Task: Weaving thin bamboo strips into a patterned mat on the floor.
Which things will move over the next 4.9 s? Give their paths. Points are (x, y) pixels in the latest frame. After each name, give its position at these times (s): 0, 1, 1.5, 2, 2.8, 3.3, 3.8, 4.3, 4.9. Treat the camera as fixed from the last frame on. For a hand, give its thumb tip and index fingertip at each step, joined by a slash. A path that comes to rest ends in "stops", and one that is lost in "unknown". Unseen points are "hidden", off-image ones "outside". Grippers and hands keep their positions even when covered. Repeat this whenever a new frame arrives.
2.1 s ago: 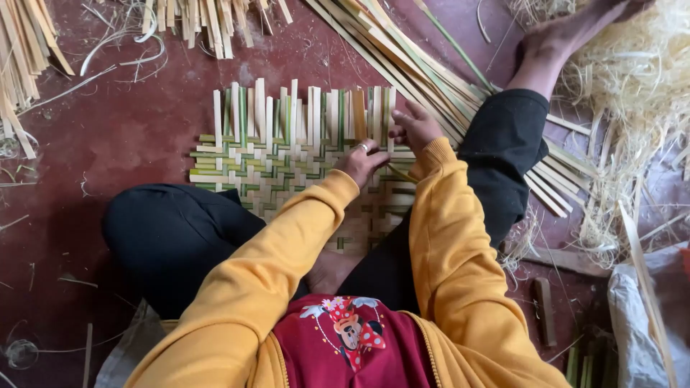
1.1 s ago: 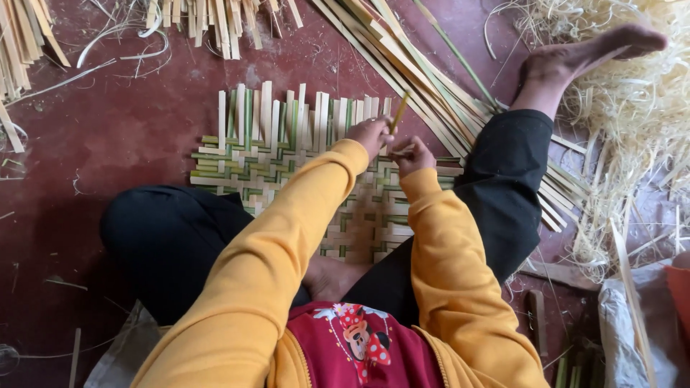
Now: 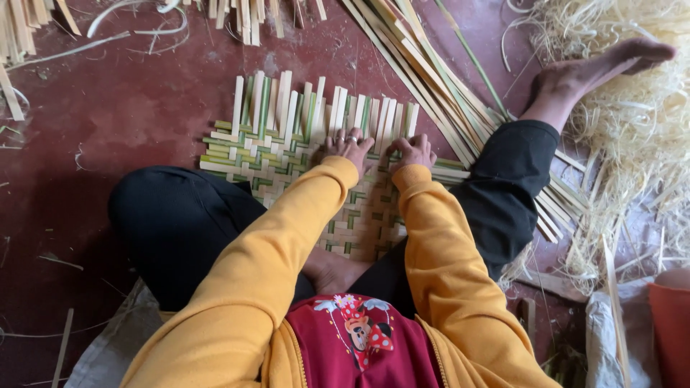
pale yellow-green bamboo strip: hidden hidden hidden hidden hidden hidden (419, 28) (337, 84) (350, 119)
left hand: (371, 165)/(368, 148) (251, 137)/(250, 125) (283, 143)/(292, 120) (289, 159)/(302, 135) (233, 138)/(237, 105) (239, 117)/(244, 97) (242, 123)/(245, 104) (223, 76)/(223, 74) (266, 102)/(253, 105)
right hand: (397, 166)/(389, 154) (340, 148)/(351, 141) (327, 147)/(329, 131) (315, 150)/(332, 141) (449, 148)/(443, 136) (446, 125)/(445, 129) (451, 120)/(447, 110) (394, 117)/(397, 117) (392, 126)/(395, 127)

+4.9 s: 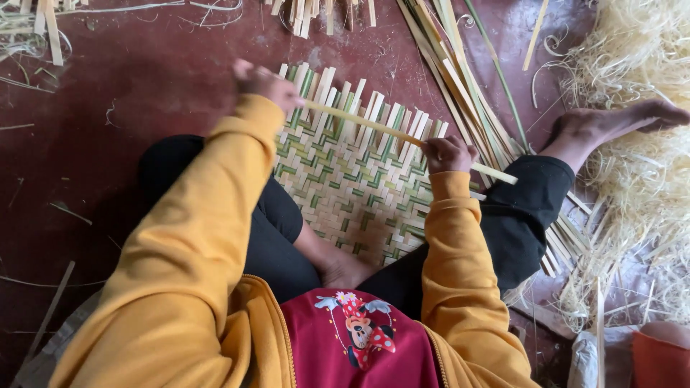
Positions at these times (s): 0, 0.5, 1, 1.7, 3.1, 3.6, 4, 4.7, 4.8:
pale yellow-green bamboo strip: (383, 129) (391, 133) (359, 47) (290, 43) (304, 49) (367, 113) (374, 129) stops
left hand: (305, 97)/(291, 97) (269, 91)/(266, 75) (301, 89)/(290, 67) (279, 76)/(296, 49) (330, 112)/(334, 107) (315, 138)/(332, 128) (309, 142)/(331, 128) (272, 92)/(286, 84) (276, 98)/(285, 93)
right hand: (421, 144)/(424, 145) (440, 152)/(436, 151) (376, 99)/(381, 106) (307, 78)/(312, 74) (337, 111)/(342, 95) (413, 134)/(412, 132) (403, 139)/(404, 138) (403, 143)/(403, 134) (370, 132)/(365, 124)

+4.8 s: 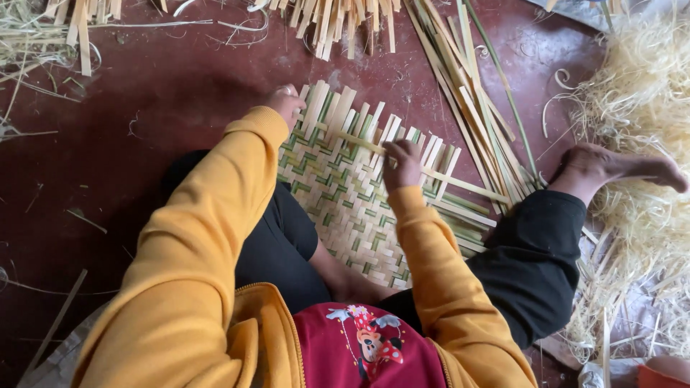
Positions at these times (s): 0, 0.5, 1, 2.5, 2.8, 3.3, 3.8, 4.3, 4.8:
pale yellow-green bamboo strip: (386, 152) (383, 151) (377, 156) (383, 167) (374, 169) (389, 129) (387, 159) stops
left hand: (295, 114)/(303, 110) (295, 119)/(299, 117) (294, 111)/(297, 114) (349, 146)/(351, 148) (346, 145)/(351, 152) (348, 138)/(353, 136) (340, 137)/(357, 120) (343, 142)/(357, 118) (364, 153)/(380, 142)
right hand: (385, 152)/(380, 145) (315, 142)/(323, 123) (329, 152)/(322, 127) (370, 165)/(375, 146) (371, 119)/(381, 94) (383, 128)/(386, 132) (382, 135)/(386, 114) (378, 156)/(369, 152) (366, 189)/(363, 180)

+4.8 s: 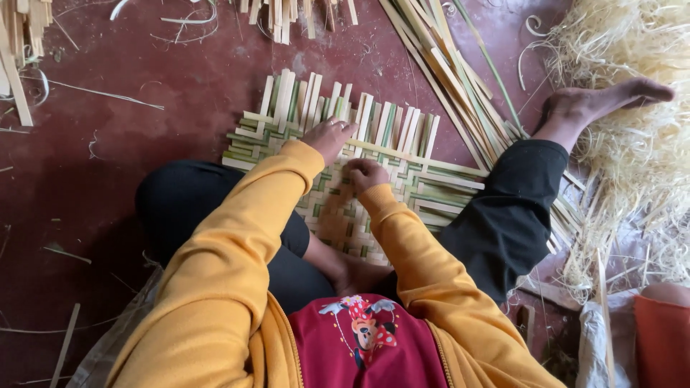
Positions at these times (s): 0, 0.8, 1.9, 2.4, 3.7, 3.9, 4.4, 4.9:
pale yellow-green bamboo strip: (364, 145) (358, 159) (357, 161) (360, 137) (366, 151) (360, 152) (360, 154) (366, 151)
left hand: (340, 140)/(354, 125) (341, 146)/(345, 148) (342, 146)/(346, 148) (341, 142)/(343, 140) (366, 152)/(372, 149) (359, 153)/(367, 154) (364, 158)/(368, 160) (367, 148)/(370, 146)
right hand: (349, 175)/(345, 167) (371, 123)/(370, 116) (355, 115)/(366, 90) (349, 144)/(352, 141) (369, 183)/(359, 177) (381, 152)/(387, 131) (379, 110)/(375, 109) (391, 145)/(386, 140)

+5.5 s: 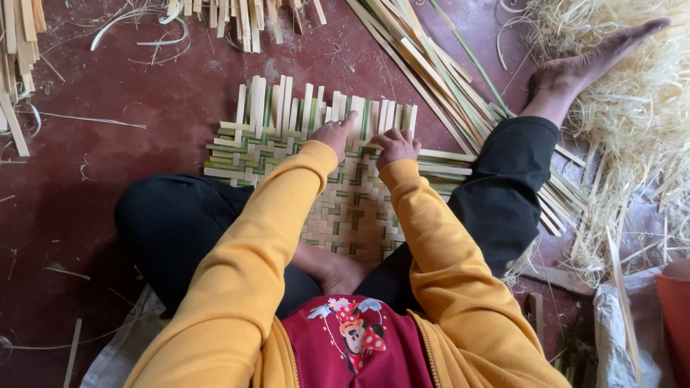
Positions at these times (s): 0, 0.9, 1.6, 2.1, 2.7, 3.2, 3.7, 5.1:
left hand: (331, 149)/(351, 113) (369, 144)/(374, 145) (370, 140)/(375, 141) (364, 130)/(367, 116) (346, 152)/(356, 145) (384, 146)/(396, 131) (392, 148)/(395, 154) (371, 171)/(399, 136)
right hand: (384, 153)/(372, 144) (395, 134)/(396, 125) (379, 120)/(389, 118) (385, 132)/(385, 115) (393, 149)/(389, 148) (409, 144)/(404, 144) (405, 101)/(402, 98) (407, 154)/(397, 149)

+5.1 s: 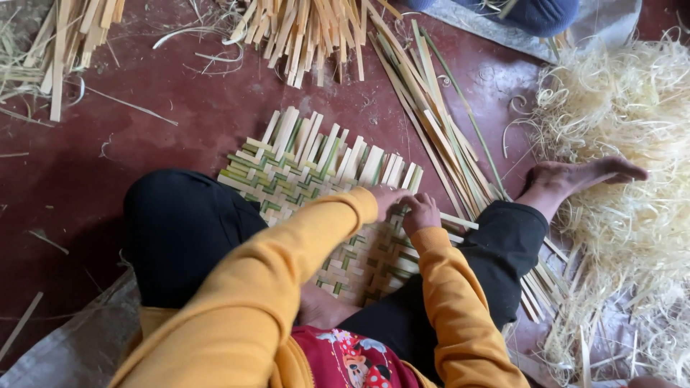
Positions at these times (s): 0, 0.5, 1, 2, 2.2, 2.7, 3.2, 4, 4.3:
tan bamboo strip: hidden hidden hidden hidden hidden (449, 138) (446, 131) (301, 132) (329, 146)
left hand: (374, 218)/(407, 194) (291, 165)/(289, 146) (297, 168)/(292, 150) (292, 187)/(297, 150) (290, 190)/(297, 147) (287, 194)/(296, 145) (287, 194)/(297, 145) (324, 144)/(325, 140) (283, 113)/(282, 119)
right hand: (409, 211)/(401, 205) (381, 209)/(383, 192) (366, 188)/(377, 187) (369, 189)/(382, 184) (369, 189)/(381, 183) (452, 182)/(456, 181) (463, 161)/(462, 163) (363, 194)/(361, 188) (402, 187)/(399, 182)

